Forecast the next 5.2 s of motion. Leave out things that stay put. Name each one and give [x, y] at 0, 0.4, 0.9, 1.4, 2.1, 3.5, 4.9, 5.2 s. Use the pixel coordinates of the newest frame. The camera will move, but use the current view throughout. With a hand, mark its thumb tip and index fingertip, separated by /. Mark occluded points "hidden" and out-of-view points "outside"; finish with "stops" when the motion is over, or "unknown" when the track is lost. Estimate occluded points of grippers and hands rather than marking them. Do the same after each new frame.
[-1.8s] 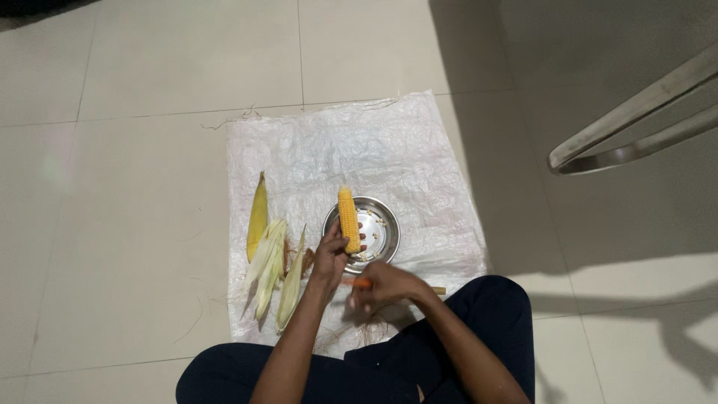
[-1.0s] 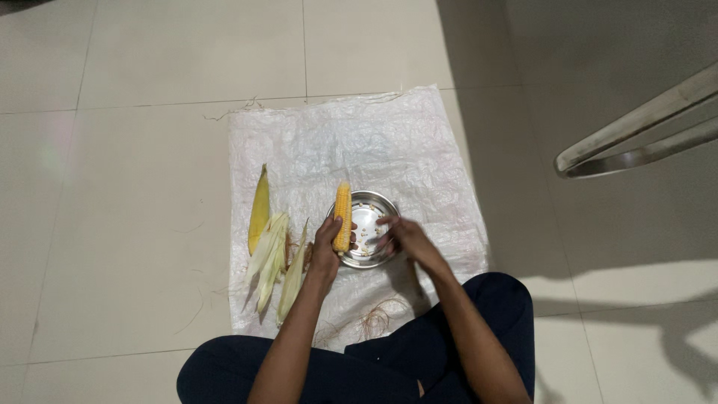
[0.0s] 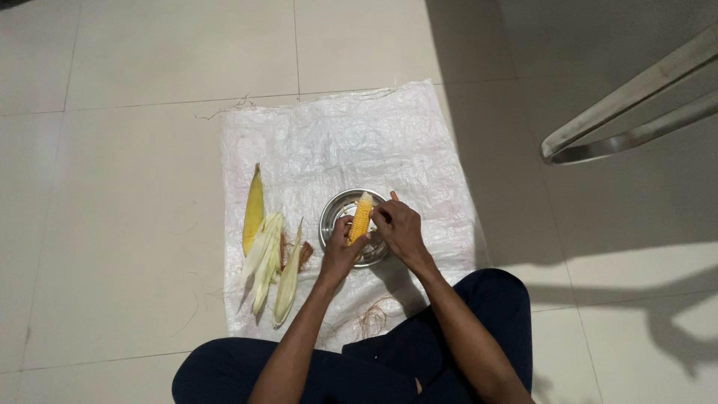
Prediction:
husked yellow corn cob: [360, 221] [347, 225] [344, 219] [360, 238] [355, 249] [355, 251] [351, 244] [354, 243]
knife with orange handle: [415, 233] [415, 233] [415, 233] [415, 233] [415, 233] [415, 233] [395, 254] [406, 260]
left hand: [369, 235]/[357, 219] [345, 221]/[353, 214] [338, 219]/[349, 215] [366, 235]/[366, 225] [348, 226]/[366, 229] [356, 224]/[366, 223] [345, 221]/[354, 210] [349, 220]/[356, 211]
right hand: [375, 212]/[376, 212] [388, 259]/[389, 266] [368, 258]/[368, 255] [372, 220]/[373, 206] [365, 228]/[363, 218] [363, 219]/[358, 214] [367, 228]/[363, 223] [367, 229]/[366, 225]

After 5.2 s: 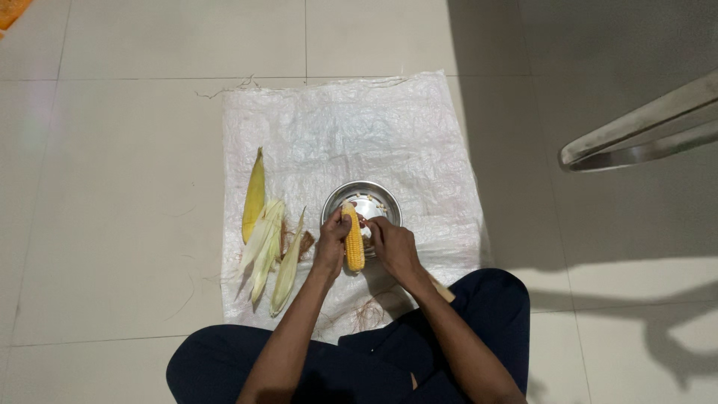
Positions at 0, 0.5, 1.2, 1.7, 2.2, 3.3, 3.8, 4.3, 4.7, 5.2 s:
husked yellow corn cob: [353, 238] [354, 239] [356, 240] [351, 248] [349, 232] [333, 211] stops
knife with orange handle: [406, 259] [410, 257] [421, 258] [425, 248] [411, 242] [387, 263] [403, 261] [401, 266] [396, 260] [395, 261]
left hand: [349, 215]/[357, 205] [356, 217]/[360, 206] [365, 222]/[358, 208] [354, 220]/[366, 220] [306, 205]/[360, 208] [321, 206]/[338, 201] [321, 208]/[334, 197] [326, 207]/[343, 206] [326, 209]/[343, 208] [332, 209]/[340, 203]
right hand: [368, 226]/[366, 221] [366, 220]/[367, 225] [367, 231]/[373, 229] [370, 220]/[369, 220] [372, 214]/[372, 213] [378, 221]/[372, 221] [364, 235]/[365, 240] [358, 238]/[362, 255] stops

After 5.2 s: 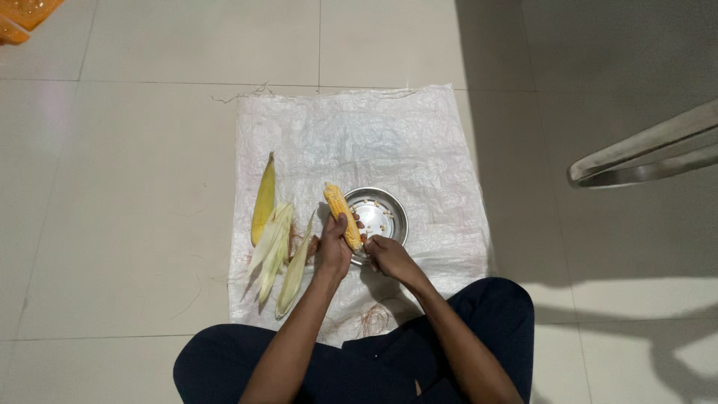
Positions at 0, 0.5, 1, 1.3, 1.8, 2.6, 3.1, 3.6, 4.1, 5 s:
husked yellow corn cob: [343, 217] [345, 216] [345, 218] [345, 218] [347, 218] [351, 225] [360, 242] [366, 218] [362, 233] [360, 236]
knife with orange handle: [399, 267] [400, 268] [401, 267] [401, 265] [399, 261] [405, 259] [409, 251] [415, 252] [411, 262] [412, 261]
left hand: [339, 214]/[347, 208] [344, 214]/[351, 208] [345, 215]/[349, 207] [347, 215]/[351, 207] [345, 216]/[354, 208] [349, 217]/[359, 218] [363, 224]/[368, 221] [352, 217]/[358, 209] [362, 223]/[363, 209] [360, 221]/[364, 211]
right hand: [367, 240]/[367, 259] [369, 240]/[369, 254] [376, 241]/[371, 254] [370, 235]/[373, 245] [371, 236]/[368, 233] [378, 219]/[377, 222] [377, 219]/[381, 213] [381, 220]/[387, 229] [379, 222]/[377, 223] [373, 227]/[375, 229]

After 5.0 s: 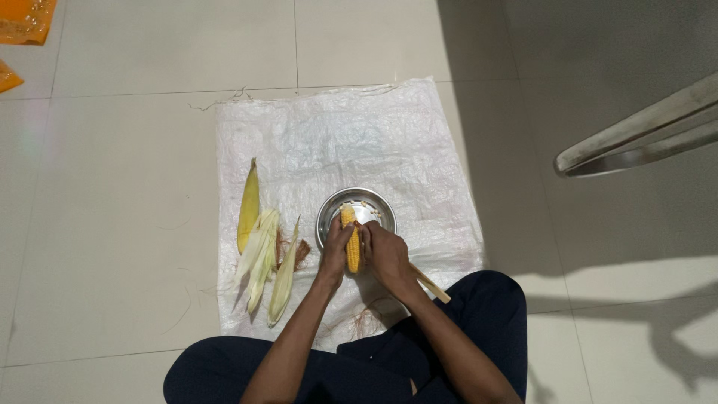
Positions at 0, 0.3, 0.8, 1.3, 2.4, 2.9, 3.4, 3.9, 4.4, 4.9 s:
husked yellow corn cob: [351, 239] [352, 240] [353, 244] [353, 246] [352, 249] [351, 250] [353, 248] [355, 250] [350, 255] [350, 255]
left hand: [350, 224]/[354, 214] [346, 224]/[355, 216] [346, 224]/[357, 217] [347, 223]/[357, 218] [350, 223]/[360, 227] [349, 222]/[360, 227] [352, 226]/[362, 221] [352, 227]/[363, 227] [358, 226]/[365, 231] [353, 227]/[361, 233]

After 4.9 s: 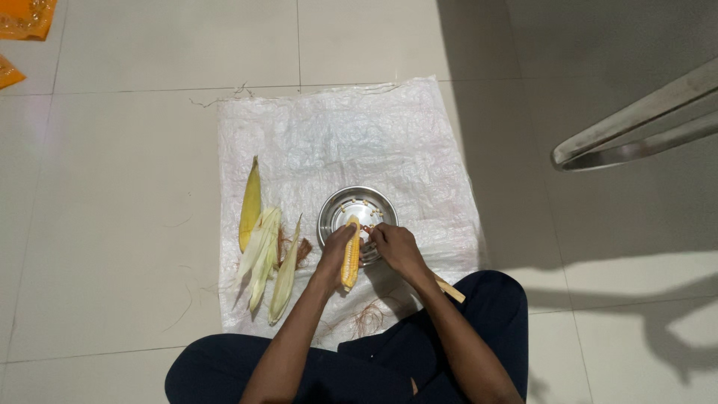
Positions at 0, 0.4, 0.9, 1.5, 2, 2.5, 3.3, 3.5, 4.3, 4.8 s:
left hand: [353, 225]/[361, 232] [356, 226]/[358, 227] [349, 231]/[358, 220] [351, 232]/[361, 223] [352, 233]/[358, 220] [354, 224]/[359, 229] [347, 229]/[357, 219] [349, 230]/[355, 216] [353, 230]/[359, 215] [352, 229]/[362, 221]

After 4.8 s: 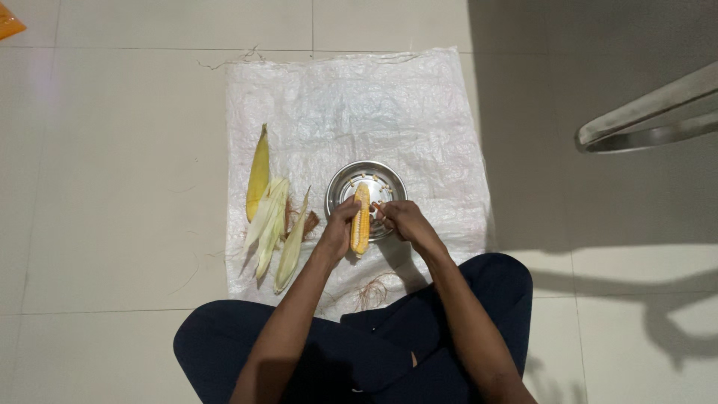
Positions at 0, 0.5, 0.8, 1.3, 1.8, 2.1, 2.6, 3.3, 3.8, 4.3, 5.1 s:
knife with orange handle: [413, 237] [422, 242] [425, 243] [425, 243] [421, 243] [409, 241] [421, 247] [423, 243] [424, 243] [424, 245] [417, 252]
left hand: [359, 205]/[369, 197] [368, 204]/[371, 203] [364, 208]/[365, 197] [355, 202]/[360, 192] [361, 211]/[364, 189] [358, 212]/[363, 189] [360, 205]/[367, 197] [374, 210]/[363, 192] [362, 208]/[357, 190] [352, 202]/[359, 193] [359, 209]/[358, 190]
right hand: [383, 205]/[379, 220] [385, 203]/[383, 219] [384, 204]/[384, 217] [382, 207]/[385, 218] [372, 214]/[378, 220] [373, 213]/[371, 227] [381, 210]/[379, 225] [386, 204]/[384, 218] [385, 203]/[385, 219] [380, 209]/[382, 221] [369, 220]/[372, 227]

